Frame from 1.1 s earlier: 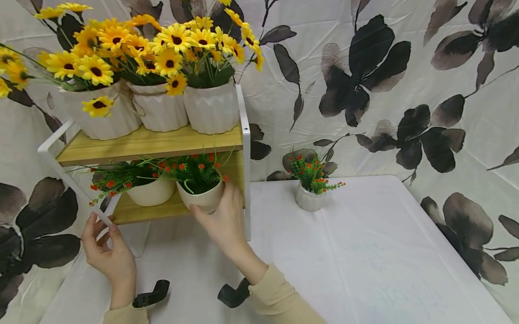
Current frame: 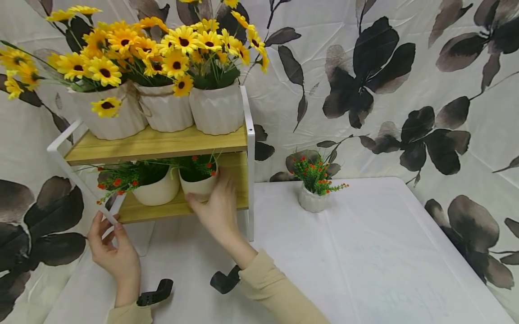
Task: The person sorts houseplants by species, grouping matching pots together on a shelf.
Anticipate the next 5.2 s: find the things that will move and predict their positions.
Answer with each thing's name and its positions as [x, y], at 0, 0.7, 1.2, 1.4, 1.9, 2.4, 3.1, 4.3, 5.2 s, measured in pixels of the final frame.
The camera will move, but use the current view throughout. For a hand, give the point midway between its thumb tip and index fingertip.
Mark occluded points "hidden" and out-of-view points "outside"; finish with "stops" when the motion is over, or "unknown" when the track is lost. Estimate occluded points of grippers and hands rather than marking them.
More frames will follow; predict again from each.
right hand: [198, 179] [199, 181] [198, 182] [198, 184] [201, 201] [216, 215] [249, 220] [303, 204] [316, 196]

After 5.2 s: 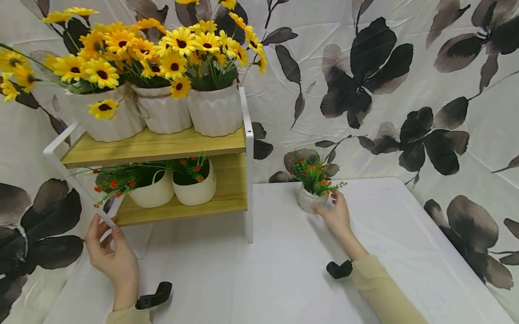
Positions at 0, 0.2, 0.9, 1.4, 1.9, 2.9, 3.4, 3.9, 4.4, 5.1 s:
textured white pot with orange flowers: [313, 191] [313, 191] [313, 191] [313, 191] [311, 198] [300, 215] [287, 228] [260, 242] [263, 232] [223, 219]
right hand: [315, 197] [312, 196] [308, 195] [309, 194] [307, 200] [296, 216] [284, 228] [256, 240] [263, 228] [223, 217]

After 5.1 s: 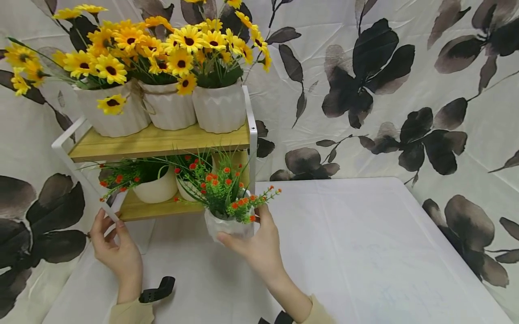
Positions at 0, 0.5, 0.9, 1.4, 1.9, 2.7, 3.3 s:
textured white pot with orange flowers: [229, 212] [220, 198] [219, 193] [219, 185] [224, 178] [231, 167] [229, 171]
right hand: [225, 212] [217, 204] [217, 197] [216, 188] [221, 182] [212, 180] [220, 181]

